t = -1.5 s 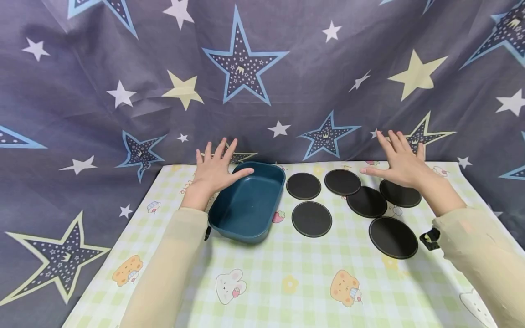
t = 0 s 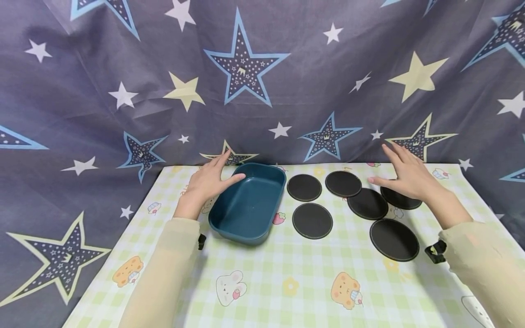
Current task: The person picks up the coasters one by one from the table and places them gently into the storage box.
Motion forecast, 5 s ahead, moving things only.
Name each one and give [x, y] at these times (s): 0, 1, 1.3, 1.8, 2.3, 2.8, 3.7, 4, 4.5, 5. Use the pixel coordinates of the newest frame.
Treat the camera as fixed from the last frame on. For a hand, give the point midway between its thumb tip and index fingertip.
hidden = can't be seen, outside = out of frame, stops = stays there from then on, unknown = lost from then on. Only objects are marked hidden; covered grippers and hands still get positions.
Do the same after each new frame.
left hand: [231, 162] [227, 175] [226, 178] [223, 183] [221, 186] [218, 189] stops
right hand: [369, 161] [376, 170] [377, 173] [379, 175] [382, 179] [388, 186] [391, 195] [387, 199] [383, 210] [382, 218]

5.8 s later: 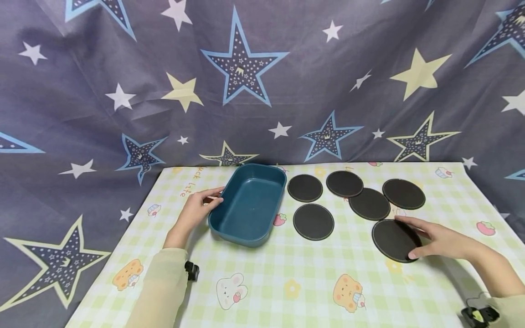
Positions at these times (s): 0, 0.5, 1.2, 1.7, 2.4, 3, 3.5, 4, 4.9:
round black coaster: [397, 241] [397, 241] [397, 239] [393, 236] [383, 233] [377, 228] [371, 224] [365, 221] [353, 217]
right hand: [393, 232] [392, 236] [387, 234] [395, 227] [390, 221] [384, 218] [379, 214] [372, 210] [359, 206]

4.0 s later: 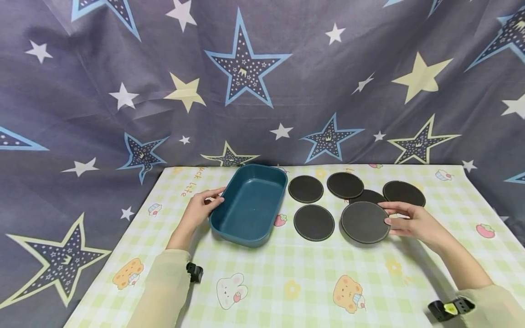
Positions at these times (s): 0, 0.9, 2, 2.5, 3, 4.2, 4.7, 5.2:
round black coaster: [365, 222] [354, 218] [336, 203] [323, 196] [311, 192] [280, 188] [266, 185] [256, 187]
right hand: [372, 211] [360, 207] [343, 194] [331, 187] [320, 184] [289, 179] [275, 176] [265, 177]

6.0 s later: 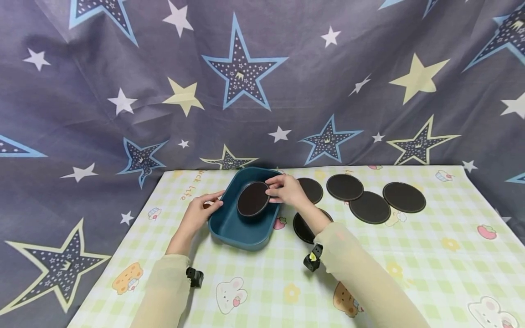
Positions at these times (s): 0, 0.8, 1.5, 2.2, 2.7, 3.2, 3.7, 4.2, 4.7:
round black coaster: [253, 199] [256, 202] [254, 204] [252, 205] [250, 212] stops
right hand: [258, 187] [259, 189] [258, 190] [258, 189] [253, 190] [260, 188] [272, 187] [283, 188] [299, 185]

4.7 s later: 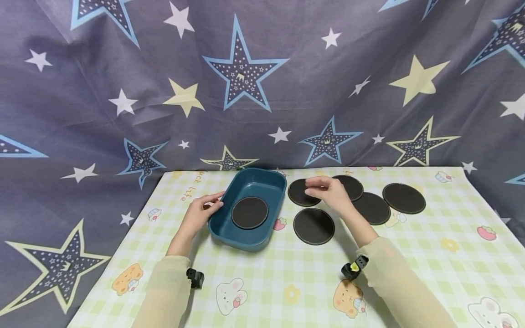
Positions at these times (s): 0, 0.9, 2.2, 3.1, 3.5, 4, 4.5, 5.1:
round black coaster: [346, 188] [346, 188] [344, 189] [342, 185] [342, 184] [337, 182] [329, 182] [319, 182]
right hand: [300, 185] [332, 175] [343, 184] [345, 181] [346, 178] [342, 176] [334, 176] [325, 176]

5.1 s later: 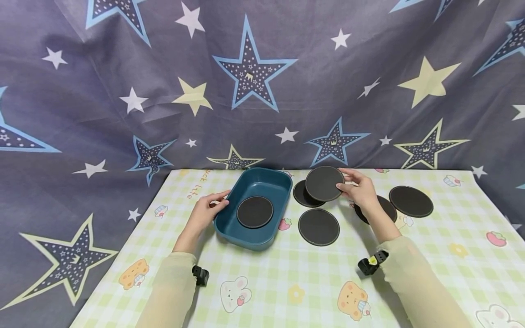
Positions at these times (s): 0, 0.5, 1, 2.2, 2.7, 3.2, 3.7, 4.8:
round black coaster: [325, 183] [316, 182] [304, 183] [266, 184] [255, 194] [255, 204] [255, 208] [254, 210]
right hand: [331, 177] [322, 175] [310, 175] [271, 173] [256, 180] [249, 188] [251, 189] [250, 194]

